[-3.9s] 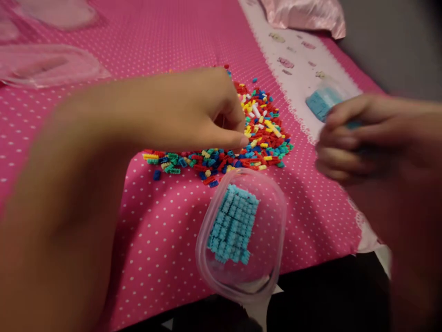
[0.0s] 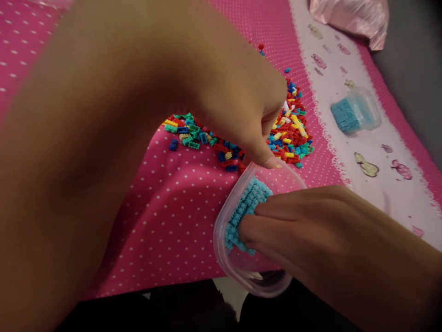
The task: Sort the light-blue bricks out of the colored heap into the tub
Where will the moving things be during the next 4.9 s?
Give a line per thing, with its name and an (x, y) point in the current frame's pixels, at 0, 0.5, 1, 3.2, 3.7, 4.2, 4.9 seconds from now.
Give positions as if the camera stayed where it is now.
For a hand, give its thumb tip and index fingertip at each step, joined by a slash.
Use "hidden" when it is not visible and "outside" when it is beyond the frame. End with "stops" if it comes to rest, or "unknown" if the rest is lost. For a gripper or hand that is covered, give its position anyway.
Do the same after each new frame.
clear plastic tub with rows of light-blue bricks: (258, 228) (258, 225) (257, 223) (257, 226) (258, 226) (256, 222) (262, 205)
handful of light-blue bricks: hidden hidden (390, 134) hidden hidden hidden (369, 132)
right hand: (279, 246)/(282, 269) (284, 240)/(282, 266) (359, 150)/(380, 136) (269, 228)/(259, 241) (275, 242)/(250, 240) unknown

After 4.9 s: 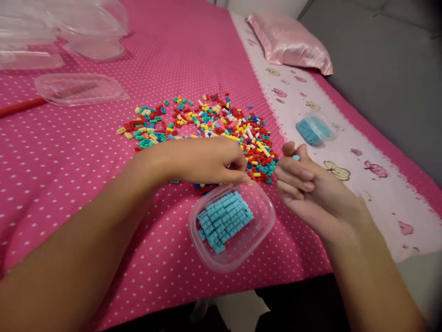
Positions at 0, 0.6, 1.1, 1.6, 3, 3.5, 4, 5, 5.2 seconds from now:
handful of light-blue bricks: (296, 159) (293, 170) (289, 180) hidden (282, 173) hidden hidden hidden hidden
left hand: (245, 180)/(233, 186) (264, 166)/(254, 169) (245, 166)/(230, 166) (233, 185)/(208, 187) (223, 188)/(206, 191) (221, 185)/(204, 189) (219, 184)/(202, 186) (221, 188)/(206, 189) (221, 190)/(205, 188)
right hand: (284, 152)/(292, 149) (263, 163)/(266, 165) (264, 187)/(270, 190) (236, 212)/(244, 232) (277, 181)/(254, 164) (252, 197)/(246, 201) (247, 207)/(234, 207) (248, 212)/(244, 223) (246, 212)/(243, 225)

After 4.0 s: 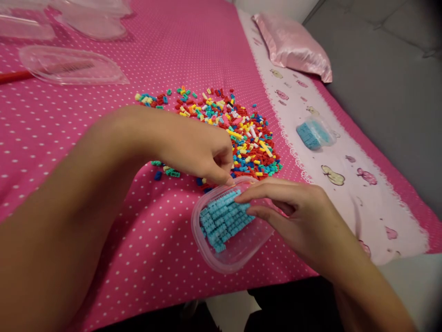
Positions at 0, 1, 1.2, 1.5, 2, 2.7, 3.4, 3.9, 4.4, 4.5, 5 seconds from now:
handful of light-blue bricks: hidden hidden hidden hidden hidden (287, 159) (247, 203) (249, 209) (251, 213) (250, 215) hidden
left hand: (222, 180)/(204, 181) (224, 184)/(207, 184) (223, 187)/(206, 184) (226, 187)/(207, 184) (230, 185)/(205, 182) (237, 169)/(211, 171) (235, 172)/(209, 171) (228, 172)/(210, 172) (232, 174)/(213, 173) (232, 173)/(212, 173) (229, 175)/(212, 173)
right hand: (249, 206)/(237, 205) (250, 211)/(244, 221) (247, 210)/(243, 223) (251, 212)/(246, 224) (267, 183)/(267, 181) (284, 162)/(284, 149) (259, 203)/(248, 209) (259, 202)/(244, 207) (256, 208)/(257, 204) (252, 213)/(259, 206) (255, 209)/(261, 215)

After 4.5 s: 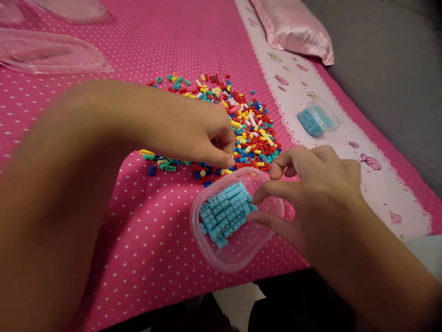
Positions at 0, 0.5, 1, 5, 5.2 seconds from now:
left hand: (231, 164)/(210, 166) (228, 167)/(210, 165) (227, 168)/(211, 167) (203, 112)/(202, 113) (212, 110)/(209, 113)
right hand: (254, 206)/(261, 198) (257, 202)/(264, 207) (264, 194)/(267, 203) (353, 228)/(306, 224) (427, 205)/(342, 222)

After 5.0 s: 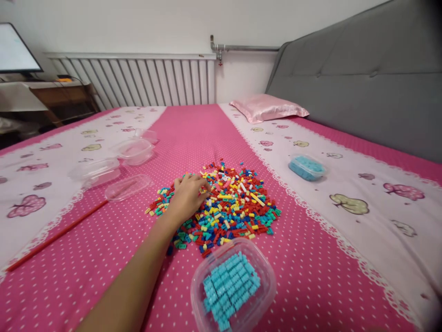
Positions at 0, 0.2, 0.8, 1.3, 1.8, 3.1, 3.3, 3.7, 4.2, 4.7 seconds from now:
clear plastic tub with rows of light-blue bricks: (233, 288) (233, 288) (233, 288) (233, 288) (233, 296) stops
small light-blue brick: hidden hidden (248, 227) (239, 287) hidden hidden hidden hidden hidden hidden
left hand: (209, 193)/(209, 192) (212, 193)/(211, 195) (252, 231)/(251, 220) (233, 233)/(233, 222) (236, 252)/(237, 246) (236, 250)/(236, 248) stops
right hand: (311, 294)/(284, 293) (304, 270)/(278, 288) (249, 228)/(249, 220) (238, 282)/(233, 294) (229, 296)/(233, 323) (228, 292)/(233, 317) (229, 301)/(233, 311) (227, 302)/(232, 309) (233, 294)/(238, 303) (224, 308)/(230, 304)

